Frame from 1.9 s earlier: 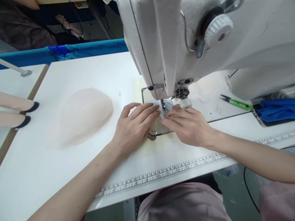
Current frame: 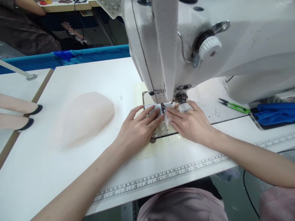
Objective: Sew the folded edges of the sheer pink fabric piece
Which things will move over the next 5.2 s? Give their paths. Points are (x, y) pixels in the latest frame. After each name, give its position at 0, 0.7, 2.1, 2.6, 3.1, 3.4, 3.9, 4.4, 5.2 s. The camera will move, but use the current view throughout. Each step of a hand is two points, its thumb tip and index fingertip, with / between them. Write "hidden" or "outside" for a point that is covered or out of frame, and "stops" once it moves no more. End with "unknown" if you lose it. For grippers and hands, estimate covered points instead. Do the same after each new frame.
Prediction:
sheer pink fabric piece: (164, 115) (164, 116) (164, 117) (163, 117) (160, 137) (160, 142) (162, 148) (160, 147) (162, 151)
left hand: (154, 123)/(167, 116) (152, 129)/(167, 121) (155, 121)/(162, 110) (155, 119)/(160, 108) (159, 137)/(160, 138) (151, 131)/(147, 140) (156, 128)/(153, 132) (165, 134)/(163, 141) (170, 139)/(167, 151)
right hand: (171, 120)/(167, 114) (178, 120)/(168, 123) (175, 116)/(168, 115) (174, 120)/(167, 113) (174, 143)/(168, 130) (175, 147)/(167, 129) (174, 141)/(172, 135) (174, 129)/(170, 128) (175, 129)/(170, 130)

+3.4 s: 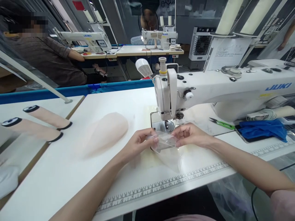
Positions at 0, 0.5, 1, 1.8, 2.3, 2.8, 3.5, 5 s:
sheer pink fabric piece: (166, 146) (167, 150) (166, 151) (167, 154) (165, 153) (164, 154) (164, 153) (167, 156)
left hand: (160, 137)/(156, 145) (163, 135)/(160, 140) (169, 141)/(167, 148) (173, 144)/(170, 155) (172, 142)/(170, 154) stops
right hand: (176, 149)/(171, 137) (176, 144)/(174, 141) (176, 137)/(173, 136) (176, 137)/(172, 139) (174, 138)/(173, 138) (175, 137)/(174, 139) (174, 137)/(173, 138) (219, 126)/(214, 120)

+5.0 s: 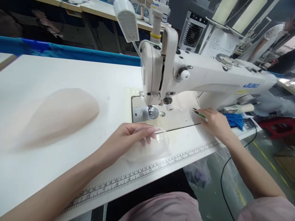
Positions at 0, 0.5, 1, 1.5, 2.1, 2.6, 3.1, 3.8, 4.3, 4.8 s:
sheer pink fabric piece: (150, 144) (150, 150) (146, 154) (143, 156) (144, 157) (142, 159) (142, 160) (142, 159) (145, 155) (150, 161)
green thread snips: (201, 115) (202, 114) (171, 135) (168, 137) (167, 138) (166, 138) (166, 139) (183, 140) (206, 122) (173, 139)
left hand: (156, 129)/(155, 141) (158, 133)/(157, 142) (159, 138)/(156, 149) (159, 141)/(155, 152) (158, 144)/(153, 155) (158, 139)/(153, 154) (158, 140)/(153, 154) (157, 136)/(155, 152) (155, 132)/(153, 147) (159, 138)/(160, 139)
right hand: (201, 117)/(197, 112) (207, 115)/(201, 111) (175, 138)/(168, 129) (173, 139)/(166, 131) (171, 142)/(164, 133) (171, 141)/(165, 136) (171, 141)/(164, 137) (170, 139)/(167, 139) (202, 122)/(201, 115) (168, 143)/(159, 132)

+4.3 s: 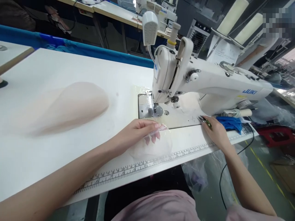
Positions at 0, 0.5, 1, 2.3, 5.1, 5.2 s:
sheer pink fabric piece: (153, 144) (157, 150) (156, 150) (157, 144) (125, 171) (119, 182)
green thread snips: (206, 122) (178, 133) (178, 132) (177, 131) (208, 125) (208, 125)
left hand: (163, 124)/(160, 139) (166, 130)/(166, 133) (166, 130)/(167, 132) (155, 117)/(152, 120) unknown
right hand: (203, 122)/(202, 116) (173, 136)/(166, 126) (174, 135)/(167, 125) (177, 133)/(166, 125) (147, 164)/(126, 171) (140, 162)/(115, 172)

